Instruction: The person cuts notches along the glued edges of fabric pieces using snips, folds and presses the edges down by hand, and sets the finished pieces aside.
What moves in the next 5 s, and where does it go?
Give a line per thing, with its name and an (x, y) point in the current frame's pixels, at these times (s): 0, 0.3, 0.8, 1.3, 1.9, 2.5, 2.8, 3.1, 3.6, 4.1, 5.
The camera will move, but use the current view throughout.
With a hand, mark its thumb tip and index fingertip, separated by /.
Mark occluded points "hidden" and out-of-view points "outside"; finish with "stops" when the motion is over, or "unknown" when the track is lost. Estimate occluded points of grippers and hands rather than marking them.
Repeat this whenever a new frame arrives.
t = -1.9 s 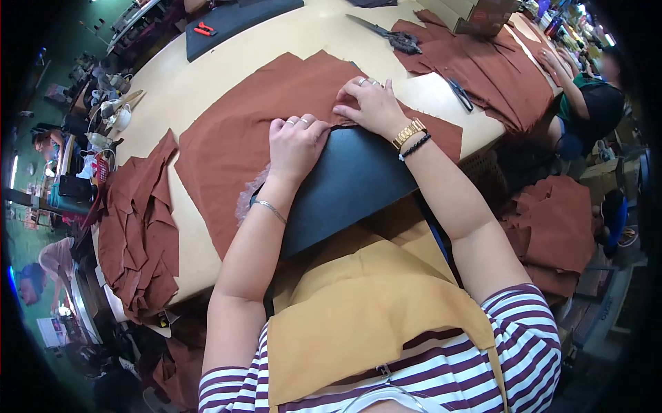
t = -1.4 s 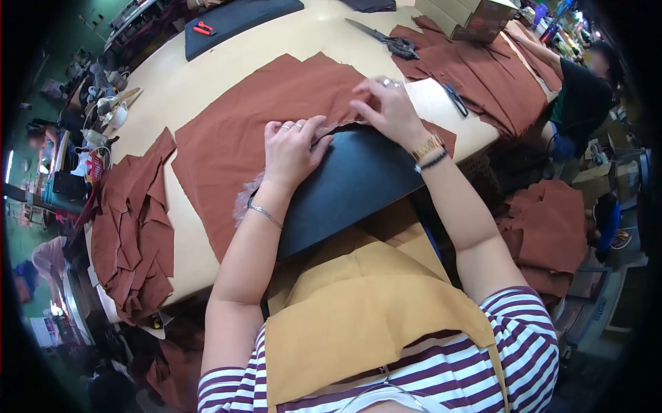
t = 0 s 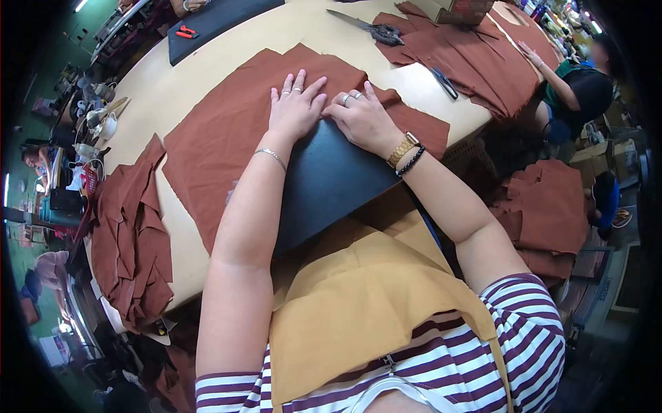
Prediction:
rust-brown fabric piece: (259, 98) (256, 98) (266, 100) (238, 124) (230, 125) (247, 114) (250, 112) (251, 112) (249, 113) (250, 113) (247, 132)
small black thread snips: (445, 84) (445, 84) (433, 77) (422, 71) (301, 170) (267, 179) (267, 187) (273, 183) (271, 186) (271, 187) (335, 162)
left hand: (324, 97)/(322, 79) (325, 98)/(321, 78) (260, 138)/(235, 105) (179, 219)/(181, 214) (241, 186)/(246, 175) (227, 185)/(232, 181) (228, 186)/(235, 182) (233, 188)/(240, 179) (230, 188)/(234, 177) (233, 188)/(236, 175) (202, 239)/(179, 225)
right hand: (335, 118)/(331, 113) (343, 118)/(332, 116) (407, 77)/(411, 70) (430, 73)/(422, 66) (294, 145)/(286, 159) (265, 159)/(258, 184) (270, 174)/(261, 199) (273, 166)/(260, 191) (273, 173)/(267, 195) (271, 171)/(268, 194) (332, 143)/(321, 163)

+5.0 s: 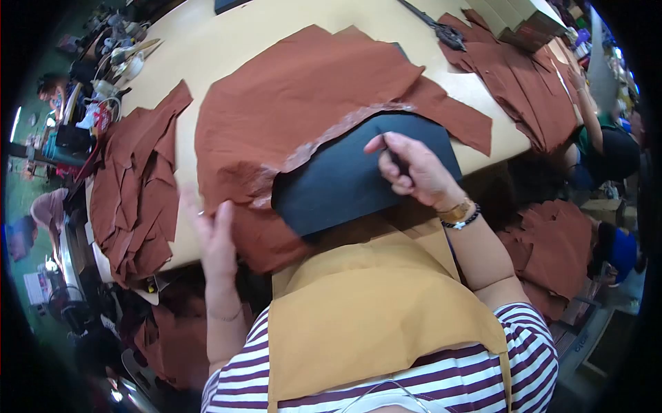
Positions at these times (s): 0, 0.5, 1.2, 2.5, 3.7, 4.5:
rust-brown fabric piece: (295, 98) (301, 73) (295, 74) (296, 71) (255, 112) (304, 203)
small black thread snips: (392, 155) (414, 123) (395, 117) (389, 119) (485, 91) (485, 91)
left hand: (220, 204)/(195, 184) (364, 123)/(361, 113) (355, 109)/(352, 108) (355, 108)/(352, 107) (285, 59)/(251, 50) (369, 163)/(358, 132)
right hand: (390, 133)/(370, 151) (419, 106)/(394, 114) (397, 104)/(380, 114) (392, 102)/(373, 114) (359, 139)/(375, 112) (426, 109)/(426, 102)

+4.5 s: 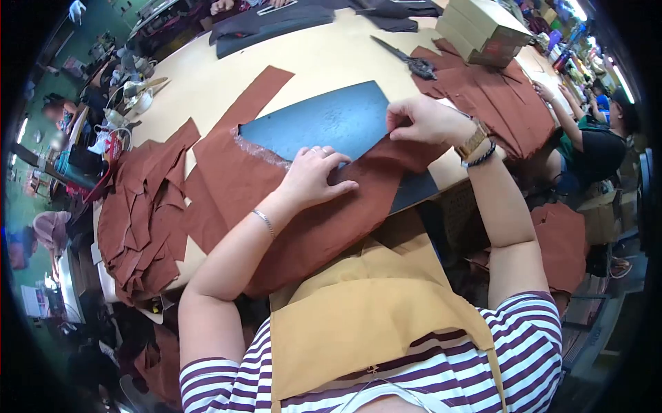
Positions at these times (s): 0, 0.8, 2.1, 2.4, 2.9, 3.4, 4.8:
rust-brown fabric piece: (300, 222) (314, 213) (303, 206) (300, 207) (299, 208) (299, 200) (358, 186)
left hand: (353, 185)/(343, 161) (332, 163)/(337, 158) (295, 152)/(309, 150) (293, 151)/(300, 150) (290, 151)/(301, 150) (266, 182)/(259, 167) (299, 174)/(302, 166)
right hand: (396, 134)/(396, 129) (369, 154)/(363, 153) (354, 173)/(338, 157) (356, 172)/(336, 155) (341, 164)/(321, 151) (383, 171)/(387, 164) (347, 149)/(324, 142)

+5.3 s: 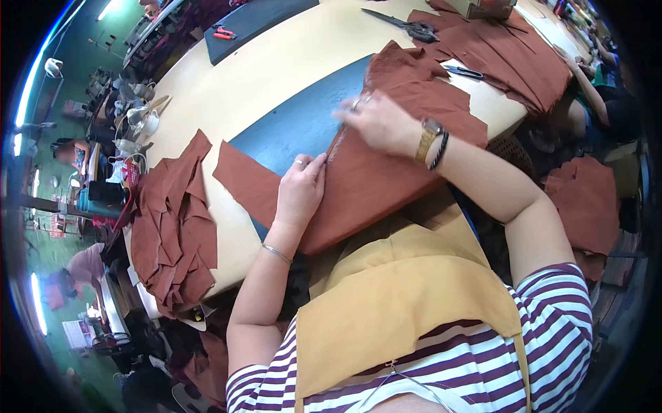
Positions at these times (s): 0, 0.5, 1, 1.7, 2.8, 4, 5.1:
rust-brown fabric piece: (378, 170) (377, 180) (373, 183) (364, 186) (337, 217) (232, 371) (182, 385)
rust-brown fabric piece: (174, 227) (174, 227) (174, 227) (174, 227) (174, 227) (174, 227) (185, 213)
left hand: (322, 165)/(325, 155) (306, 186)/(310, 178) (295, 190)/(299, 186) (274, 195)/(280, 192) (266, 235)/(257, 236) (237, 329)/(231, 339) (214, 210)/(200, 184)
right hand: (360, 125)/(338, 114) (349, 163)/(328, 157) (335, 181)/(321, 171) (327, 184)/(307, 179) (338, 219)/(316, 196) (356, 162)/(349, 150) (353, 156)/(347, 147)

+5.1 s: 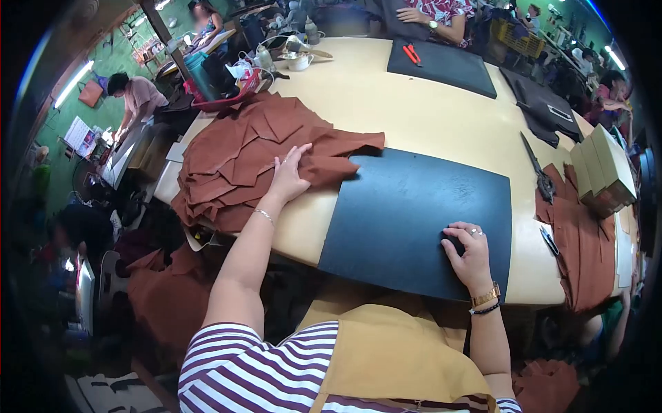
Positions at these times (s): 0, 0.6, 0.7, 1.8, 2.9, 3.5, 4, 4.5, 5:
small black thread snips: (549, 242) (549, 242) (549, 242) (549, 242) (560, 245) (518, 235) (497, 248) (421, 253) (443, 228)
rust-brown fabric piece: (271, 155) (281, 145) (287, 141) (466, 180) (432, 187) (454, 169) (457, 170) (465, 164) (467, 161)
left hand: (301, 178)/(309, 149) (286, 128)/(271, 128) (286, 111)/(275, 113) (459, 219)/(464, 195) (389, 259)/(383, 239) (440, 201)/(449, 173) (384, 193)/(360, 188) (420, 196)/(412, 185) (418, 188)/(418, 188)
right hand: (447, 242)/(449, 233) (448, 241)/(449, 233) (448, 240)/(449, 232) (541, 258)/(547, 247) (553, 234)/(559, 232) (528, 231)/(526, 227) (488, 245)/(496, 236) (422, 252)/(428, 244) (449, 207)/(432, 214)

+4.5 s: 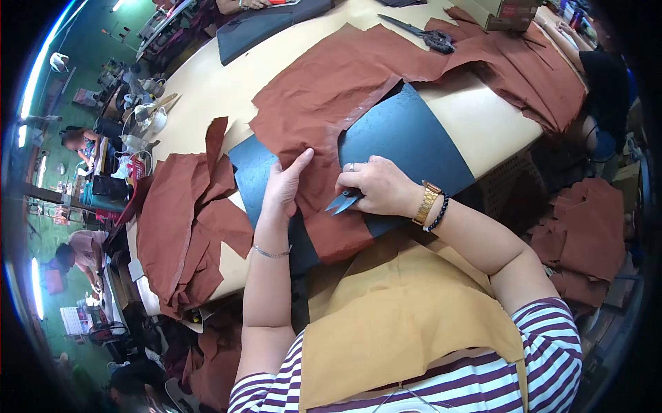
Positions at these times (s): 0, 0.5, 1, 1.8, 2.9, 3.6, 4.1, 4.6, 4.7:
small black thread snips: (346, 200) (347, 163) (337, 149) (337, 153) (417, 129) (385, 139) (387, 139) (381, 138) (382, 140)
rust-brown fabric piece: (326, 88) (325, 84) (325, 85) (324, 87) (304, 110) (290, 119) stops
left hand: (306, 151)/(298, 146) (295, 148)/(299, 146) (299, 152)/(302, 147) (300, 152)/(299, 144) (298, 162)/(289, 139) (344, 131)/(340, 129) stops
right hand: (345, 199)/(345, 189) (334, 141)/(326, 159) (329, 131)/(321, 151) (327, 137)/(326, 157) (409, 96)/(392, 109) (381, 122)/(365, 137) (384, 125)/(371, 140) (378, 121)/(365, 137) (379, 123)/(366, 138)

